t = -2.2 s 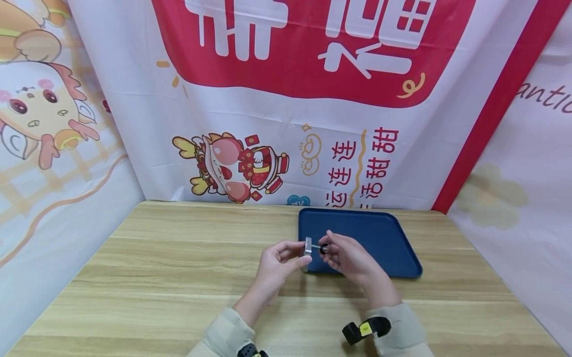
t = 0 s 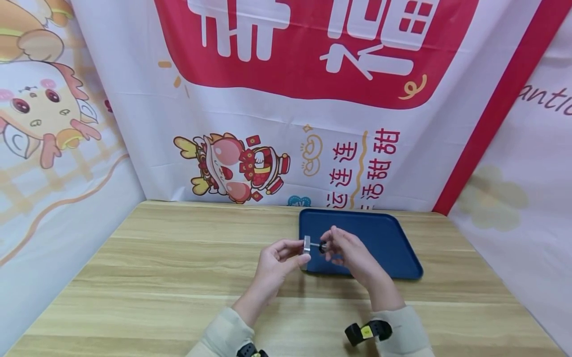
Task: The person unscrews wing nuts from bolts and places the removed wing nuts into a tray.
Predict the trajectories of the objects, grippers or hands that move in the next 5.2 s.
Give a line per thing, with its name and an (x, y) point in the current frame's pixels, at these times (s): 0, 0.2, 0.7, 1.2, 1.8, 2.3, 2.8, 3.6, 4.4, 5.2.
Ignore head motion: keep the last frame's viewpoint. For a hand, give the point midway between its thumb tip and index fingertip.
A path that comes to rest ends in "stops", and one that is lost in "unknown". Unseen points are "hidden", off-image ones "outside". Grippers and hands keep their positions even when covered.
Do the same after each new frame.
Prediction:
right hand: (319, 235) (319, 236) (318, 238) (317, 243) (316, 245) (321, 237) (319, 239) (319, 245) (317, 245) (318, 241)

